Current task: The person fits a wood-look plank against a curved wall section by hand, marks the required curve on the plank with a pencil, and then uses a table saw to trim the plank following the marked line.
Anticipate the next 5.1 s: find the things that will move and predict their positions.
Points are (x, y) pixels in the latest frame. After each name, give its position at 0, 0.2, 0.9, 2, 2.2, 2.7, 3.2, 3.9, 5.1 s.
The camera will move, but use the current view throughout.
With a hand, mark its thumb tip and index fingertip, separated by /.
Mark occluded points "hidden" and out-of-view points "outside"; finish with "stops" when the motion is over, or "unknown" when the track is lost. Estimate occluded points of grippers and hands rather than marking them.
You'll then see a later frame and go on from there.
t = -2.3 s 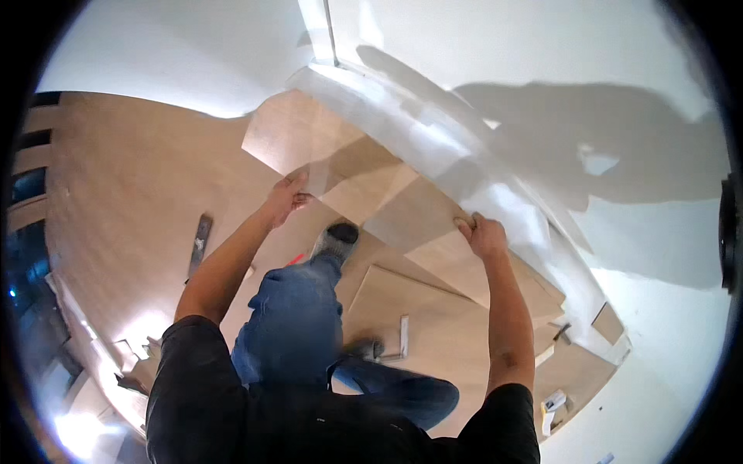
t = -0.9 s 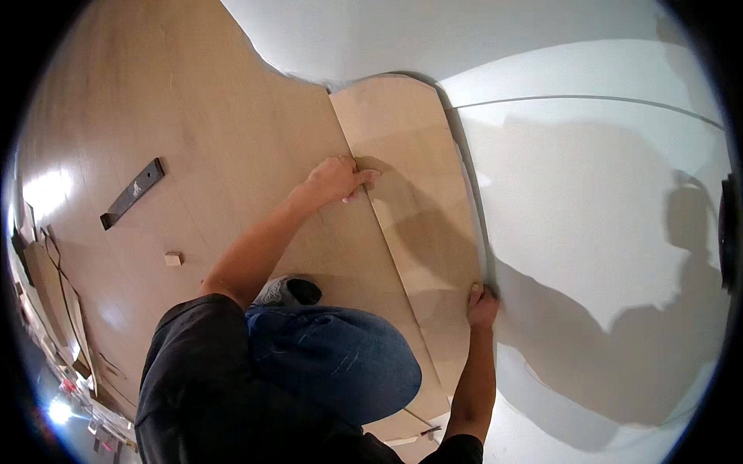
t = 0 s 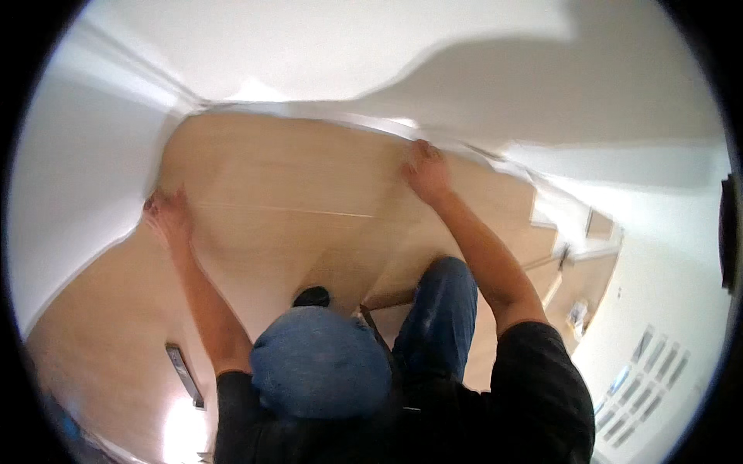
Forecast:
wood-look plank with curved end: (342, 174) (369, 186) (330, 188) (346, 215) stops
strip of white foam underlay: (389, 124) (389, 124) (389, 124) (343, 115) (330, 113) (325, 118) (264, 110) (427, 149) (570, 254)
left hand: (181, 187)/(156, 184) (168, 193)/(146, 191) (126, 203)/(119, 201) (220, 118)/(207, 108) (225, 123)/(208, 107) (231, 124)/(208, 106) (225, 120)/(203, 106) (327, 153)/(324, 131) (343, 160)/(351, 141)
right hand: (418, 165)/(426, 147) (431, 210)/(442, 199) (440, 218)/(438, 215) (212, 117)/(209, 102) (202, 121)/(204, 100) (199, 112)/(206, 109) (256, 95)/(254, 92) (463, 179)/(469, 153) (598, 294)/(605, 298)

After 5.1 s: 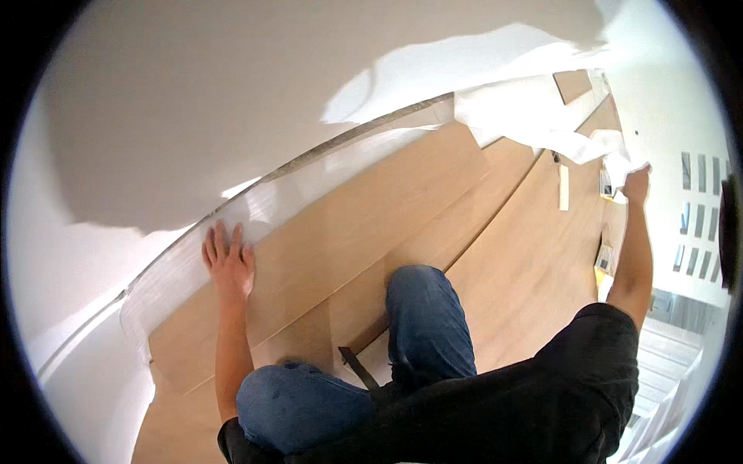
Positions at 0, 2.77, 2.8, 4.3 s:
wood-look plank with curved end: (325, 244) (298, 246) (296, 248) (274, 197)
strip of white foam underlay: (569, 139) (525, 180) stops
left hand: (243, 248)/(236, 227) (166, 332)/(167, 336) (167, 333)/(168, 337) (170, 335)/(185, 341)
right hand: (625, 170)/(635, 169) (337, 225)/(320, 193) (336, 224)/(319, 194) (291, 172)/(307, 162)

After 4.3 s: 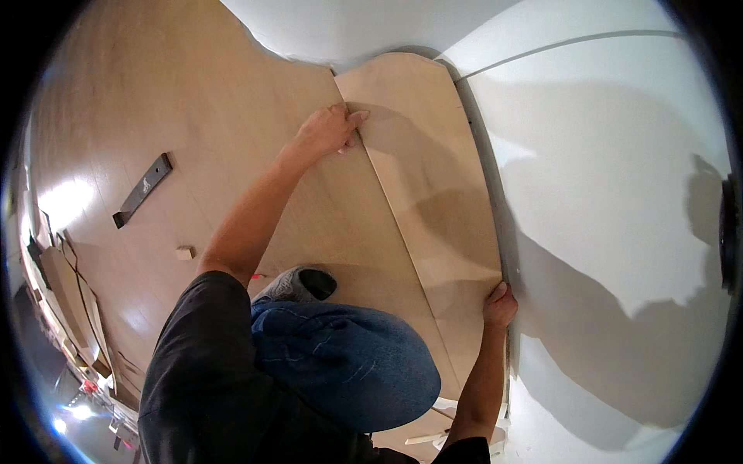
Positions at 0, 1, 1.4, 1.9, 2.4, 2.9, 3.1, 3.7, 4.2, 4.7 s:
wood-look plank with curved end: (441, 215) (449, 224) (452, 236) (452, 259) (465, 282) (467, 273) (454, 250) (448, 227) (448, 218) (446, 219)
left hand: (366, 115)/(347, 129) (423, 148)/(423, 136) (470, 176)/(485, 166) (444, 134)/(462, 132) (448, 128)/(456, 120) (448, 132)/(458, 126) (450, 146)/(461, 141) (473, 177)/(480, 167) (476, 186)/(484, 174) (477, 185)/(481, 173)
right hand: (502, 283)/(500, 287) (504, 278)/(506, 280) (500, 272)/(505, 272) (491, 246)/(489, 251) (502, 296)/(505, 300) (500, 297)/(505, 297) (486, 304)/(495, 301) (504, 315)/(510, 312) stops

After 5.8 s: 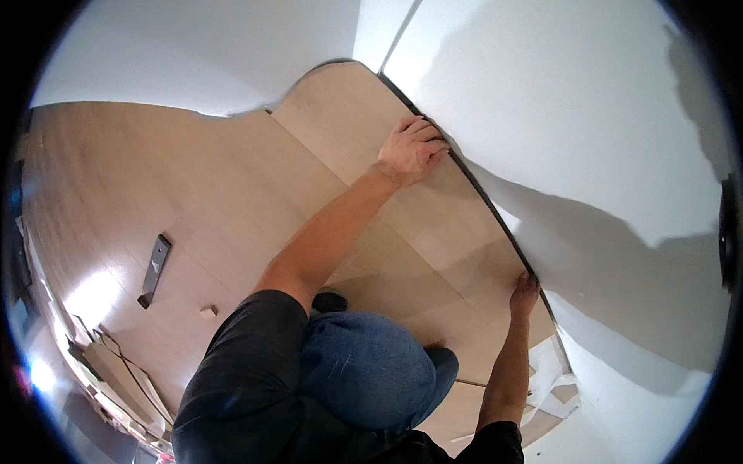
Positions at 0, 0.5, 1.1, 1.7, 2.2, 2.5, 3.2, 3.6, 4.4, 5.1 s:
wood-look plank with curved end: (435, 209) (432, 200) (433, 202) (425, 208) (448, 226) (454, 237) (426, 204) (441, 205) (438, 200) (436, 201)
left hand: (442, 153)/(444, 146) (438, 154)/(443, 146) (435, 159)/(441, 157) (413, 178)/(429, 161) (337, 203)/(349, 178) (329, 195)/(340, 172) (343, 209)/(355, 185) (356, 213)/(369, 190) (350, 213)/(366, 191) (349, 211)/(363, 190)
right hand: (523, 274)/(531, 268) (530, 283)/(534, 277) (513, 261)/(532, 264) (506, 262)/(524, 262) (477, 271)/(498, 267) (455, 286)/(475, 279) (464, 289)/(485, 284) (472, 290)/(493, 286) stops

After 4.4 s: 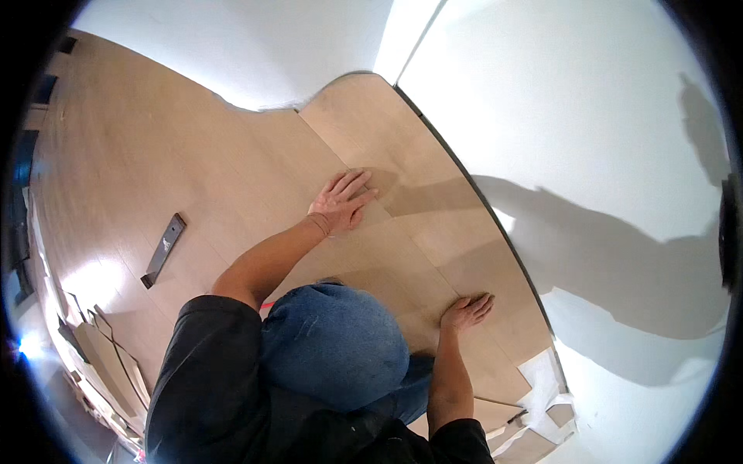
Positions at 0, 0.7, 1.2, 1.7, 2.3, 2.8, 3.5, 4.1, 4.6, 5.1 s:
wood-look plank with curved end: (441, 209) (439, 210) (438, 214) (436, 208) (406, 166) stops
red pencil: (267, 305) (267, 305) (267, 305) (267, 305) (267, 305) (267, 305) (277, 310) (226, 270) (356, 203) (416, 133)
left hand: (360, 210)/(376, 191) (359, 208)/(374, 190) (358, 208)/(373, 190) (358, 208)/(374, 191) (357, 208)/(372, 190) (344, 198)/(356, 179) (263, 293)/(255, 280) (227, 253)/(224, 251) (348, 210)/(352, 201) (336, 161)/(337, 128)
right hand: (469, 296)/(490, 294) (469, 296)/(489, 294) (468, 296)/(489, 294) (470, 296)/(489, 293) (466, 298)/(487, 295) (465, 293)/(487, 289) (468, 281)/(494, 279) (456, 299)/(479, 291) (414, 262)/(434, 245) (400, 118)/(403, 113)

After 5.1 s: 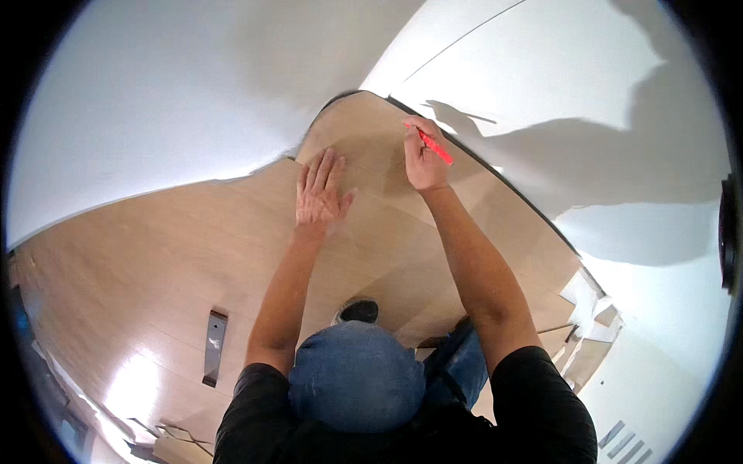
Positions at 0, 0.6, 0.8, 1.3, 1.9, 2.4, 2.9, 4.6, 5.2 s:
red pencil: (433, 145) (411, 133) (409, 133) (408, 135) (407, 136) (405, 137) (381, 130) stops
right hand: (406, 131)/(406, 124) (389, 124)/(399, 117) (390, 123)/(397, 117) (390, 124)/(396, 117) (390, 123)/(396, 118) (389, 124)/(393, 119) (368, 119)/(371, 110) (368, 125)/(371, 113) (369, 126)/(371, 113)

